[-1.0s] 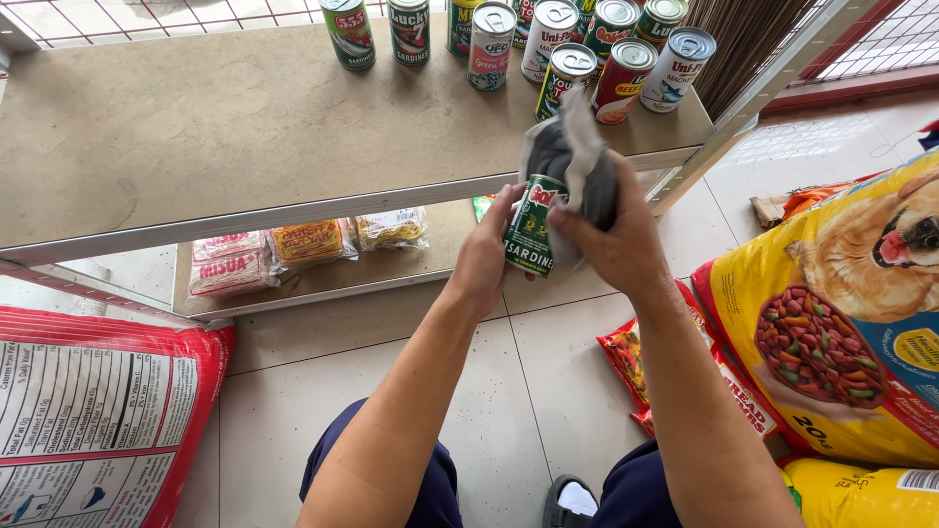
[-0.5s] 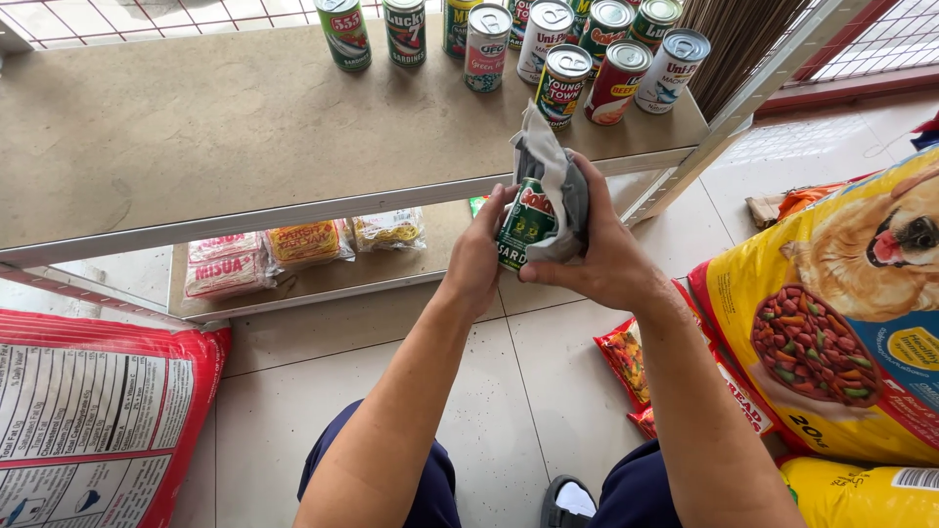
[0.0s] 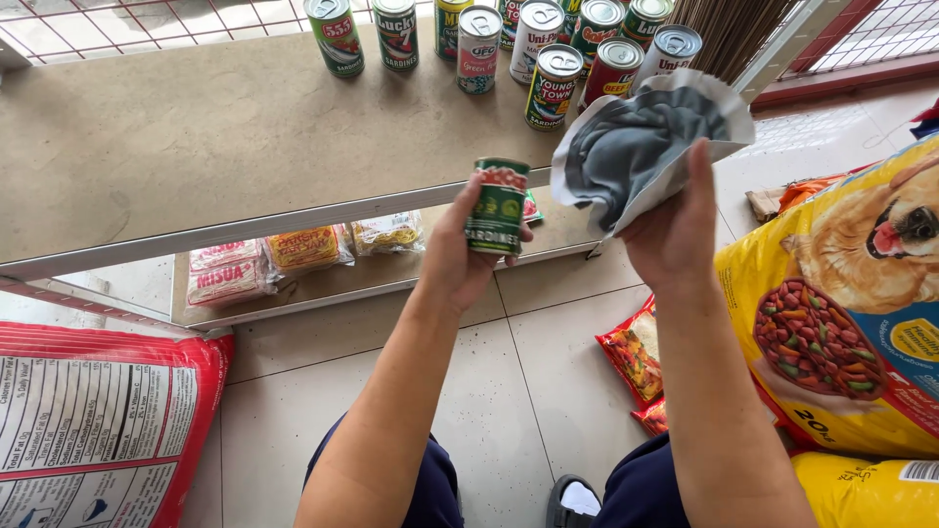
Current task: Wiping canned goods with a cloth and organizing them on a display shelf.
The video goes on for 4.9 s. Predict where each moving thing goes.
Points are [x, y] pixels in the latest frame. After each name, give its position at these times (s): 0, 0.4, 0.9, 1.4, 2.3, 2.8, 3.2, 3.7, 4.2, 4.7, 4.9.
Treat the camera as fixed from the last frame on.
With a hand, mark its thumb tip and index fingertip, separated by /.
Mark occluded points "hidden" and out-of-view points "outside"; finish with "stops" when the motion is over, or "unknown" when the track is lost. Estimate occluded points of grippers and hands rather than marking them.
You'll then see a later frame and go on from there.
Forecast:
green sardine can: [497, 207] [497, 204] [507, 223] [548, 247] [516, 253] [542, 247] [511, 224] [499, 239] [497, 229] [510, 234] [525, 251]
gray and white cloth: [646, 147] [569, 147] [541, 189] [597, 149] [541, 192] [565, 164] [604, 157] [529, 204] [532, 202] [540, 204] [552, 182]
left hand: [465, 176]/[504, 190] [460, 173]/[504, 186] [491, 186]/[515, 178] [541, 209]/[555, 200] [509, 200]/[531, 203] [531, 208]/[544, 205] [489, 188]/[508, 189] [482, 191]/[516, 201] [475, 183]/[515, 197] [511, 204]/[532, 197] [513, 206]/[533, 197]
right hand: [719, 130]/[655, 140] [566, 227]/[584, 168] [498, 259]/[546, 148] [586, 162]/[604, 166] [512, 276]/[545, 155] [552, 192]/[573, 168] [610, 152]/[615, 188] [538, 262]/[547, 160] [532, 271]/[543, 158] [501, 286]/[544, 172] [498, 240]/[553, 182]

